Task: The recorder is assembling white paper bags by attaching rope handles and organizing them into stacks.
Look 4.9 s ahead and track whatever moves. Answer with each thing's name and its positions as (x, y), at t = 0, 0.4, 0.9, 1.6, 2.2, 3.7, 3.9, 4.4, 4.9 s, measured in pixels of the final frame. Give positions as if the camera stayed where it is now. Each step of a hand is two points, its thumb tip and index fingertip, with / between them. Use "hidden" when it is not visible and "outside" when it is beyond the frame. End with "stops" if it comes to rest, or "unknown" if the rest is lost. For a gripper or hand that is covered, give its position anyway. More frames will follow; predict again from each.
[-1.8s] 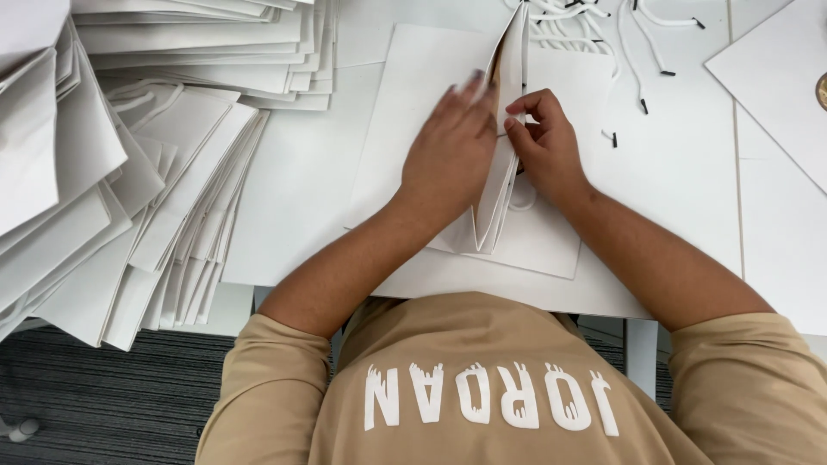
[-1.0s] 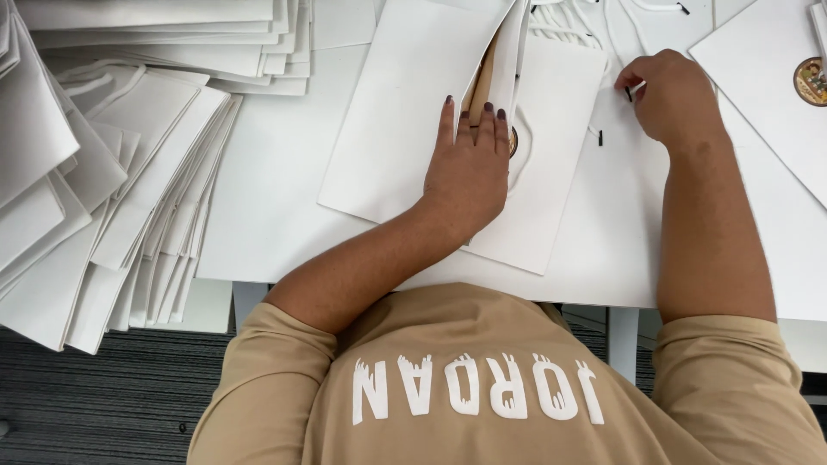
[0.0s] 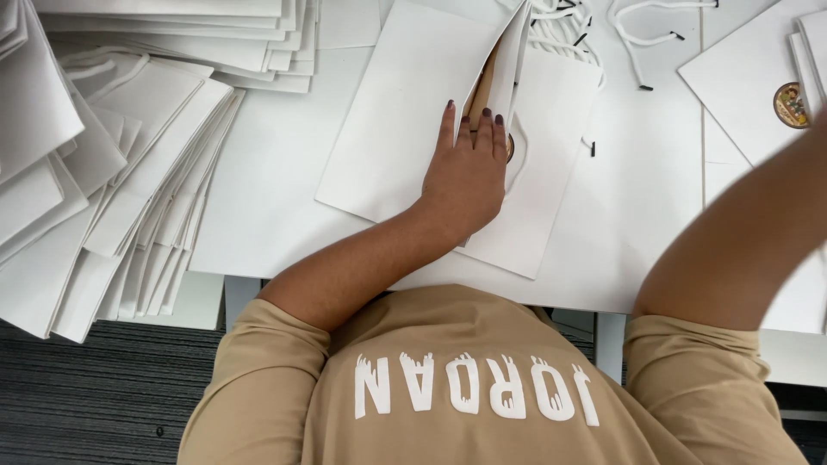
white paper bag: (468, 136) (473, 134) (477, 135) (473, 142) (475, 141) (477, 138) (473, 136) (485, 147) (490, 152)
white rope handle: (611, 125) (607, 189) (609, 182) (467, 68) (453, 82) (448, 91) (447, 93) (455, 101) (466, 103)
left hand: (482, 170)/(492, 119) (503, 165)/(497, 130) (471, 65)/(487, 42) (414, 84)/(443, 74) (438, 156)/(440, 152) (457, 164)/(471, 146) (461, 165)/(480, 149) (463, 174)/(479, 158) (468, 188)/(468, 170)

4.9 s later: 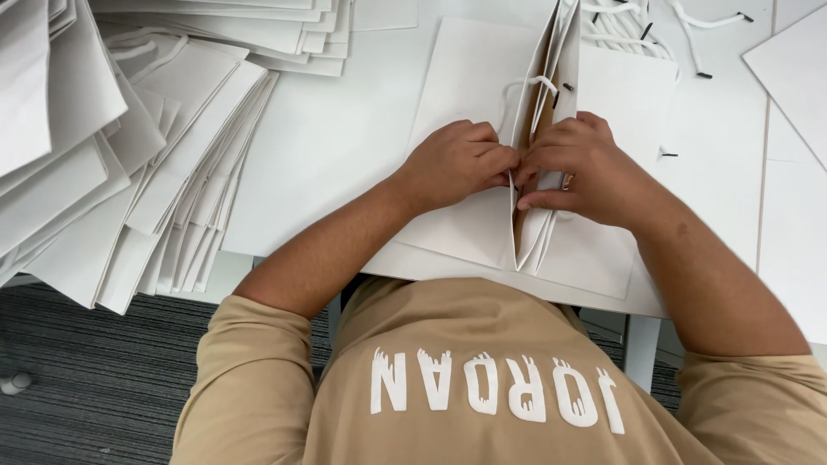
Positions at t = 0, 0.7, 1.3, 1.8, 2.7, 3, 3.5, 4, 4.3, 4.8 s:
white paper bag: (530, 149) (534, 138) (545, 129) (531, 130) (542, 95) (496, 77) outside outside outside outside
white rope handle: (508, 97) (523, 147) (436, 96) (441, 93) (458, 89) (351, 68) outside outside outside outside
left hand: (504, 186)/(506, 167) (491, 165)/(498, 146) (419, 101)/(398, 86) (434, 105)/(404, 117) (457, 121)/(448, 33) (363, 95)/outside outside outside outside (308, 242)/(296, 222)
right hand: (525, 205)/(524, 185) (566, 123)/(568, 119) (579, 98)/(593, 95) (569, 125)/(568, 92) (575, 126)/(596, 84) unknown

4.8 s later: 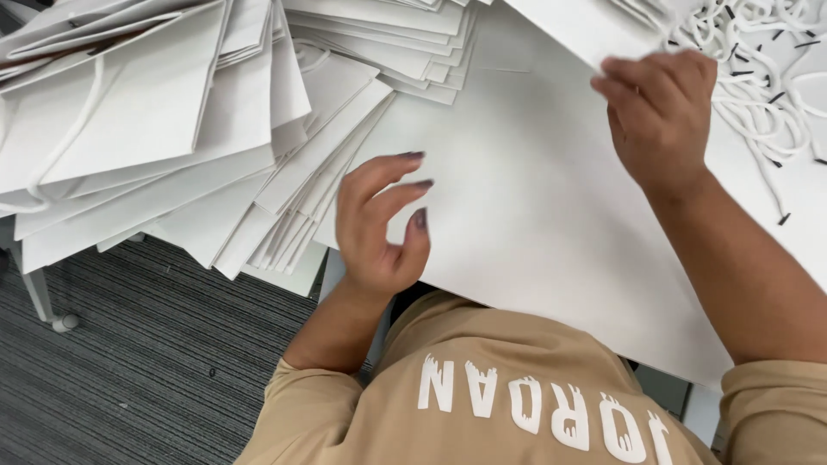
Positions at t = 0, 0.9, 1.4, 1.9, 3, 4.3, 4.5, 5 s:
white paper bag: (594, 26) (619, 140) (606, 111) (573, 144) (628, 189) (607, 175) stops
white rope handle: hidden hidden hidden (683, 188) (645, 120) (496, 145) (498, 142) (491, 142)
pile of white rope handles: (749, 71) (749, 71) (802, 112) (780, 60) (818, 79) stops
left hand: (412, 210)/(411, 189) (576, 129)/(541, 109) (561, 82)/(553, 80) (524, 114)/(524, 112) (634, 148)/(645, 97) (629, 102)/(631, 92) (626, 107)/(626, 103) (621, 109)/(613, 109)
right hand: (603, 88)/(597, 82) (697, 238)/(736, 187) (686, 203)/(739, 146) (780, 85)/(791, 69) (716, 91)/(698, 101) (623, 153)/(641, 115) (631, 151)/(641, 104) (634, 151)/(642, 105)

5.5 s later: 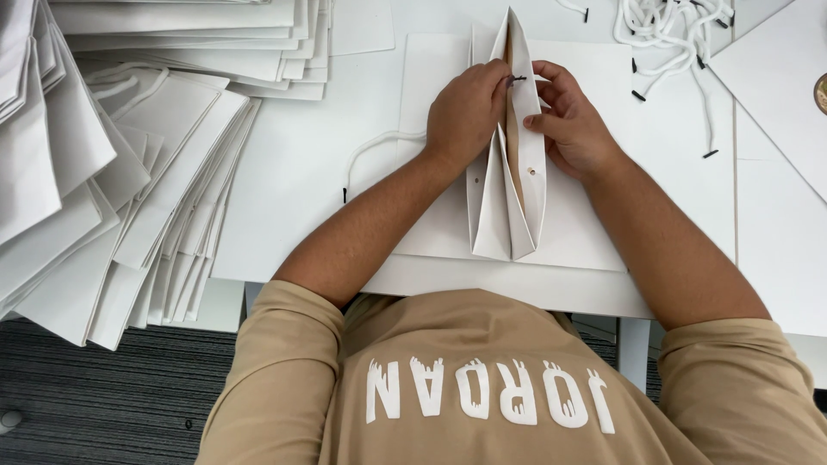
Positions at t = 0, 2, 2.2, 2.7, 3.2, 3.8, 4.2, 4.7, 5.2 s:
white paper bag: (510, 155) (532, 142) (530, 145) (514, 139) (518, 134) (517, 138) (513, 134) (505, 136) (501, 134)
white rope handle: (394, 136) hidden (549, 123) (512, 88) (545, 102) (536, 109) (523, 107) (508, 112) (514, 85)
left hand: (504, 80)/(504, 84) (482, 151)/(480, 109) (471, 150)/(482, 108) (471, 193)/(478, 163) (469, 185)/(479, 142) (465, 166)/(467, 158) (447, 141)/(453, 143) (451, 154)/(450, 123) (470, 163)/(473, 118)

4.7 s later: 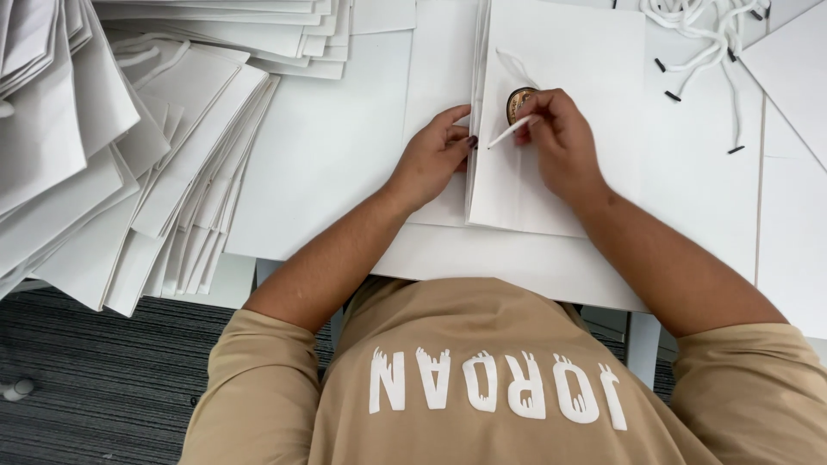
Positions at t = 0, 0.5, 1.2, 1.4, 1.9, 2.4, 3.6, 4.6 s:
white paper bag: (523, 123) (519, 119) (535, 124) (537, 124) (509, 136) (513, 115) (511, 115) (510, 125)
white rope handle: (527, 97) (535, 68) hidden hidden hidden hidden (544, 193) (544, 193)
white rope handle: hidden hidden hidden hidden (714, 93) (714, 93) (734, 97) (605, 83)
left hand: (467, 138)/(467, 107) (485, 147)/(492, 102) (508, 150)/(507, 116) (493, 157)/(504, 126) (452, 105)/(468, 83) (523, 147)/(535, 106) (491, 119)/(500, 107) (515, 136)/(526, 104)
right hand: (533, 118)/(525, 111) (523, 138)/(493, 113) (550, 125)/(520, 93) (546, 114)/(511, 89) (545, 120)/(550, 120) (527, 125)/(527, 112) (722, 115)/(729, 108) (570, 123)/(577, 116)

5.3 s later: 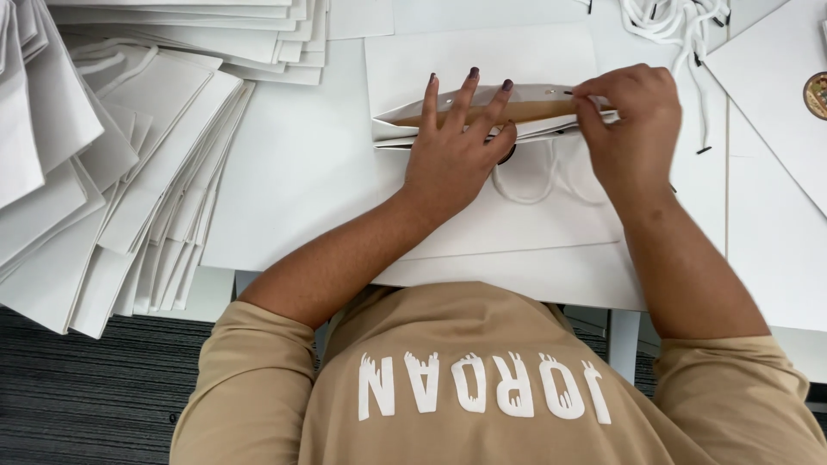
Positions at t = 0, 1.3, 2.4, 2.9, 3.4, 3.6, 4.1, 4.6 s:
white rope handle: (566, 174) (561, 177) (568, 139) (628, 104) (695, 65) (601, 83) hidden hidden
left hand: (493, 142)/(502, 132) (495, 149)/(503, 140) (498, 154)/(509, 142) (503, 151)/(513, 138) (481, 142)/(518, 120) (480, 152)/(518, 127) (465, 160)/(513, 137) (439, 162)/(452, 121)
right hand: (588, 106)/(582, 100) (567, 94)/(560, 97) (590, 59)/(584, 63) unknown

